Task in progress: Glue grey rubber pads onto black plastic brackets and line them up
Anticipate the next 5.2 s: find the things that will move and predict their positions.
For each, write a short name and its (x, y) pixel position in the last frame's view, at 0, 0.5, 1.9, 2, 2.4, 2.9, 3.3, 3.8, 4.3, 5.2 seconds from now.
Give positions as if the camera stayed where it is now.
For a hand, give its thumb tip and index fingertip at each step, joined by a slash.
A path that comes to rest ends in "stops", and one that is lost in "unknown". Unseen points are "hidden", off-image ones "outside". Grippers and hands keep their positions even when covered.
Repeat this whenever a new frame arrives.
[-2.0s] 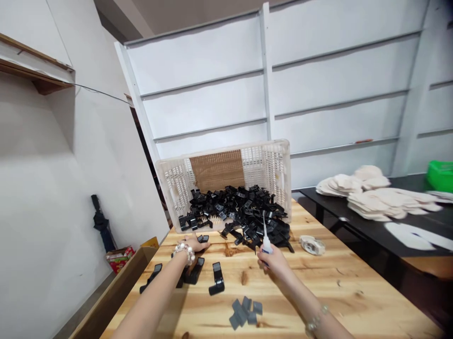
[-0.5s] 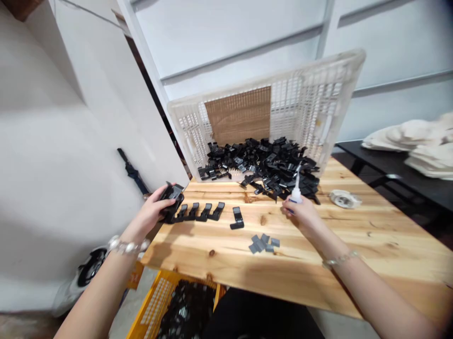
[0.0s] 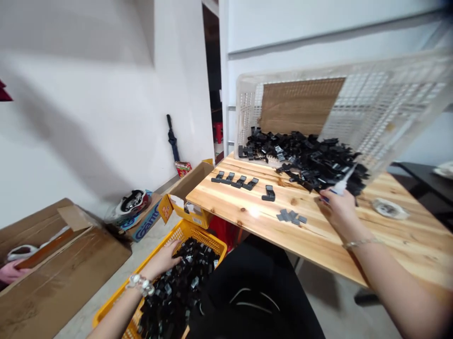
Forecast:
white glue bottle: (340, 187) hidden (329, 188) (330, 189) (329, 190) (325, 189) (331, 189) (353, 190) (329, 188) (325, 186)
black bracket with grey pad: (251, 184) (251, 184) (251, 184) (251, 184) (254, 179) (231, 164) stops
black bracket with grey pad: (269, 193) (269, 193) (269, 193) (269, 193) (268, 189) (240, 171) (246, 166) (241, 167) stops
black plastic bracket: hidden hidden hidden hidden hidden hidden hidden (307, 180) (292, 187) (283, 183)
left hand: (181, 256)/(185, 240) (218, 204)/(216, 194) (217, 232)/(223, 231) (245, 210)/(249, 207) (269, 195)/(273, 190) (238, 172)/(240, 170) (252, 167)/(250, 164) (307, 181)/(309, 179) (298, 181)/(301, 182) (288, 186)/(291, 182)

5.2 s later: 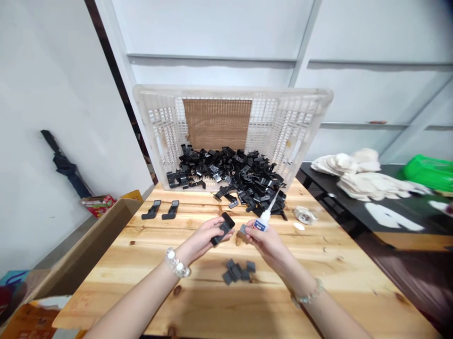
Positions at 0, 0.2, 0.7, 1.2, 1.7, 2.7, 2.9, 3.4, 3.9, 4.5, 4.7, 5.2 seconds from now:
white glue bottle: (263, 221) (260, 222) (267, 219) (256, 227) (258, 233) (254, 236) (254, 234) (261, 227) (256, 229) (256, 224) (252, 225) (270, 218)
black plastic bracket: (223, 228) (227, 232) (227, 226) (229, 234) (225, 232) (224, 227) (224, 227) (227, 236) (234, 235) (228, 228) stops
grey rubber pad: (243, 230) (241, 230) (247, 222) (238, 232) (239, 238) (233, 231) (234, 230) (240, 233) (236, 237) (228, 226) stops
left hand: (228, 233)/(231, 223) (232, 243)/(239, 226) (228, 232)/(233, 227) (227, 237)/(231, 227) (228, 221)/(232, 221) (239, 233)/(233, 221) (240, 234)/(233, 221) (230, 228)/(237, 225) (236, 229)/(243, 226) (233, 228)/(236, 226) (230, 226)/(233, 222) (229, 227)/(231, 229)
right hand: (245, 228)/(249, 227) (244, 232)/(244, 226) (249, 223)/(251, 224) (239, 236)/(243, 231) (238, 238)/(243, 236) (237, 237)/(237, 232) (235, 236)/(236, 230) (240, 230)/(244, 235) (238, 234)/(243, 233) (250, 219)/(251, 227) (248, 222)/(250, 228) (270, 212)/(277, 218)

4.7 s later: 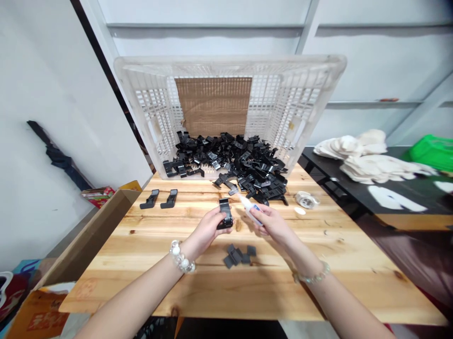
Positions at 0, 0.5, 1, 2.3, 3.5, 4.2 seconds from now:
white glue bottle: (253, 211) (272, 204) (273, 205) stops
grey rubber pad: (226, 212) (226, 215) (227, 217) (229, 218) stops
left hand: (230, 213)/(233, 209) (229, 214)/(231, 216) (231, 217)/(233, 221) stops
right hand: (249, 208)/(250, 214) (271, 198)/(279, 203) stops

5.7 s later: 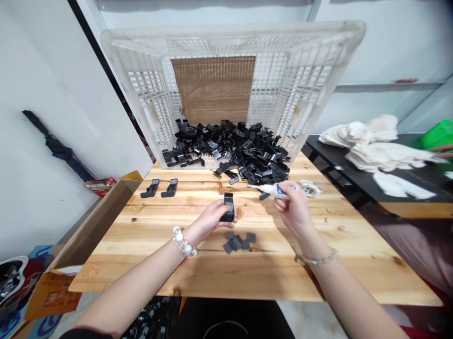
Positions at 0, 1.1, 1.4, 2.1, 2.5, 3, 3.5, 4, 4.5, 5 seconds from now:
white glue bottle: (279, 190) (252, 206) (251, 207) (256, 206) (255, 206) (256, 206) (253, 207) (254, 206) (255, 206) (263, 199)
black plastic bracket: (228, 208) (235, 210) (236, 211) stops
grey rubber pad: (229, 207) (235, 205) (236, 206) stops
left hand: (233, 206)/(233, 208) (243, 209)/(242, 209) (244, 211)/(241, 212) (244, 214)/(241, 217) (243, 214)/(241, 217) (244, 214)/(242, 218) (243, 215)/(240, 218) (244, 217)/(242, 218) (241, 218)/(241, 219) (241, 212)/(239, 216)
right hand: (278, 184)/(285, 189) (237, 210)/(242, 208) (238, 210)/(241, 210) (243, 206)/(246, 208) (244, 207)/(246, 208) (243, 207)/(246, 208) (245, 208)/(248, 210) (244, 206)/(248, 208) (244, 207)/(248, 209) (247, 201)/(254, 202)

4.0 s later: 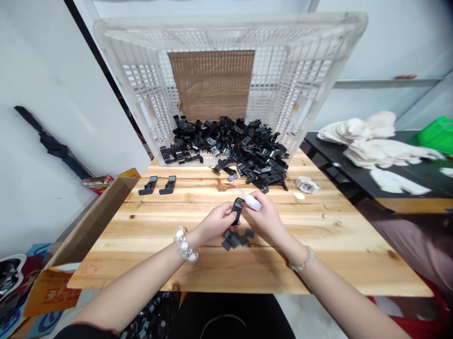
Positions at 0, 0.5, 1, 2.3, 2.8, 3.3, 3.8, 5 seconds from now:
white glue bottle: (252, 202) (253, 203) (261, 196) (251, 199) (254, 198) (256, 194) (255, 194) (260, 194)
black plastic bracket: (237, 211) (237, 211) (235, 210) (186, 183) stops
grey rubber pad: (238, 205) (238, 206) (237, 202) hidden hidden (188, 177) stops
black plastic bracket: hidden hidden hidden hidden hidden hidden (237, 194) (228, 213)
left hand: (242, 213)/(240, 214) (239, 215)/(239, 216) (239, 209)/(237, 213) (235, 180)/(234, 177) (205, 194)/(210, 186) (218, 179)/(217, 173) (244, 193)/(240, 194) (241, 213)/(241, 207)

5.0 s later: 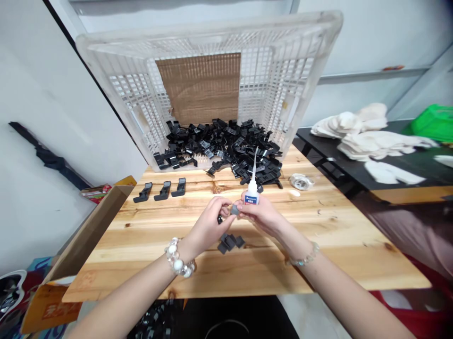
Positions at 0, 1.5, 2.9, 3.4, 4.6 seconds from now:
white glue bottle: (251, 195) (247, 197) (254, 195) (243, 206) (279, 187)
black plastic bracket: (222, 216) (225, 214) (231, 211) (228, 216) (224, 218)
grey rubber pad: (234, 210) (229, 211) (234, 209) (228, 214) (224, 218)
left hand: (234, 215)/(235, 208) (230, 223)/(220, 224) (239, 225)/(238, 210) (235, 212)/(231, 212) (231, 214)/(227, 217)
right hand: (237, 208)/(244, 203) (232, 212)/(239, 204) (236, 206)/(244, 203) (228, 212)/(236, 209) (272, 181)/(281, 184)

